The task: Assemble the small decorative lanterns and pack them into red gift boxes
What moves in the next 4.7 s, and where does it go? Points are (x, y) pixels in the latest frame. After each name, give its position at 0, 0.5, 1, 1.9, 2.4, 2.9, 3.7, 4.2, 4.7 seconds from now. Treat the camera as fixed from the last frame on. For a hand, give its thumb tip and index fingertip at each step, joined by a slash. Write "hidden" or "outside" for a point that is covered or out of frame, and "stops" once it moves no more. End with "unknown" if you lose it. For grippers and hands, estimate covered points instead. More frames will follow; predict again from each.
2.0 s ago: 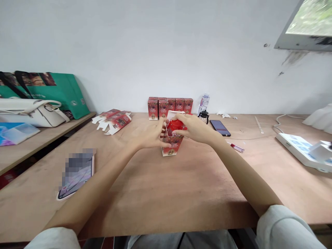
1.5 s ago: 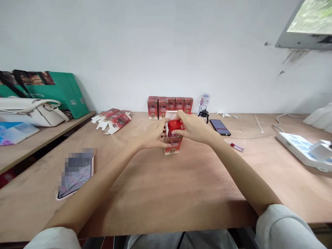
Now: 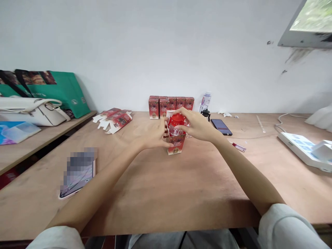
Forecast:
red gift box: (175, 141) (175, 141) (176, 140) (176, 141) (175, 140) (166, 133) (171, 109) stops
left hand: (175, 145)/(173, 123) (175, 145)/(172, 121) (175, 143)/(178, 123) (176, 139)/(179, 128) (172, 144)/(165, 124) (170, 144)/(166, 133) (167, 143)/(163, 136) stops
right hand: (177, 126)/(174, 116) (174, 130)/(175, 123) (186, 119)/(182, 122) (178, 127)/(169, 125) (177, 131)/(167, 127) (170, 132)/(161, 121) (176, 109)/(172, 101) (179, 109)/(181, 101) (191, 116)/(191, 111)

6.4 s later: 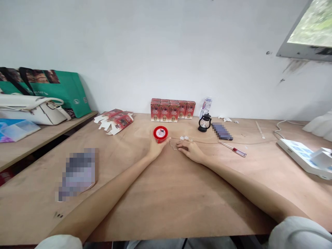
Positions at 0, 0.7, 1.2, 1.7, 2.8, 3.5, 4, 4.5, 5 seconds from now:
small red lantern: (160, 134) (172, 143) (174, 147) (173, 143) (171, 143) (171, 142) (167, 136) (166, 137) (169, 140)
left hand: (169, 137)/(163, 133) (174, 147)/(173, 137) (174, 149)/(177, 141) (171, 145)/(173, 137) (169, 144)/(172, 135) (171, 145)/(172, 135) (171, 141)/(167, 133) (170, 141)/(167, 133) (171, 143)/(170, 134)
right hand: (179, 149)/(175, 149) (183, 147)/(182, 148) (181, 152)/(173, 154) (187, 142)/(183, 140) (180, 147)/(183, 151) (185, 141)/(181, 139) (186, 144)/(184, 143) (186, 143)/(186, 143) (187, 141)/(184, 140)

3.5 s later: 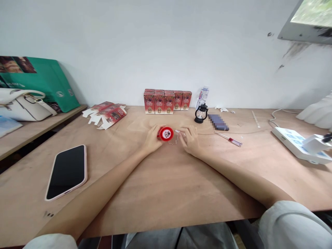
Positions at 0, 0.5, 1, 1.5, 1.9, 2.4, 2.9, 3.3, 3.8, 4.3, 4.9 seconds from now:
small red lantern: (165, 134) (161, 129) (161, 129) (164, 132) (169, 137) (169, 138) (170, 138) (170, 139) (170, 139) (160, 128) (161, 131)
left hand: (167, 138)/(167, 127) (166, 133)/(161, 125) (166, 134)/(162, 125) (167, 136)/(165, 127) (168, 141)/(170, 130) (169, 141)/(171, 131) (169, 141)/(170, 130) (168, 141)/(170, 131) (168, 140)/(170, 131) (165, 133)/(161, 125) (165, 134)/(163, 126)
right hand: (181, 133)/(176, 131) (182, 136)/(180, 135) (182, 135)/(182, 135) (183, 133)/(179, 132) (175, 143)/(169, 143) (175, 143)/(169, 143) (174, 139)/(172, 139) (174, 140)/(173, 140) (169, 141)/(175, 133) (186, 132)/(181, 128) (178, 132)/(173, 131)

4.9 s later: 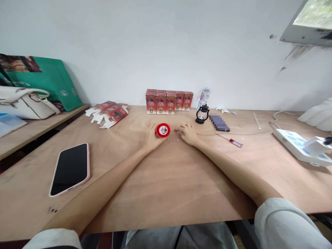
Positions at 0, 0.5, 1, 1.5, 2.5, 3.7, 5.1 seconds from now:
small red lantern: (162, 131) (162, 130) (160, 128) (160, 128) (169, 138) (169, 139) (170, 141)
small white battery cover: hidden (177, 130) (171, 145) (170, 145) (173, 138) (171, 140) (171, 142)
left hand: (166, 134)/(164, 126) (167, 133)/(164, 126) (166, 131)/(160, 124) (166, 131)/(160, 124) (171, 141)/(172, 132) (172, 142)/(174, 134) (171, 143)/(173, 134)
right hand: (179, 132)/(174, 131) (178, 133)/(175, 134) (179, 140)/(170, 136) (170, 146)/(165, 143) (176, 139)/(173, 137) (174, 139)/(172, 139) (171, 141)/(173, 137)

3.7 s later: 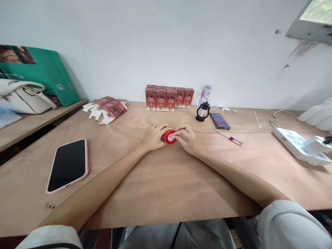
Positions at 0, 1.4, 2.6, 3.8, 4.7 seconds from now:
small red lantern: (169, 136) (169, 138) (169, 135) (160, 123) (162, 125)
small white battery cover: (171, 138) (171, 140) (170, 135) (160, 123) (162, 125)
left hand: (172, 140)/(174, 131) (170, 140)/(173, 132) (171, 138)/(172, 128) (164, 128)/(157, 118) (166, 130)/(158, 120)
right hand: (173, 136)/(172, 136) (170, 138)/(173, 134) (175, 137)/(172, 137) (190, 126)/(186, 123) (185, 133)/(182, 132)

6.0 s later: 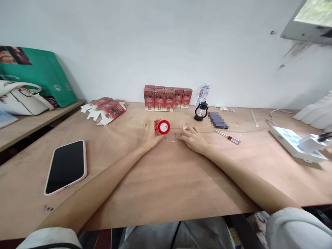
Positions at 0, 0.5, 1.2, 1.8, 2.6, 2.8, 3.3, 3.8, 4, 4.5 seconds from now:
right hand: (183, 137)/(178, 139) (184, 138)/(183, 140) (185, 136)/(185, 138) (187, 137)/(186, 138) (182, 141)/(184, 139) stops

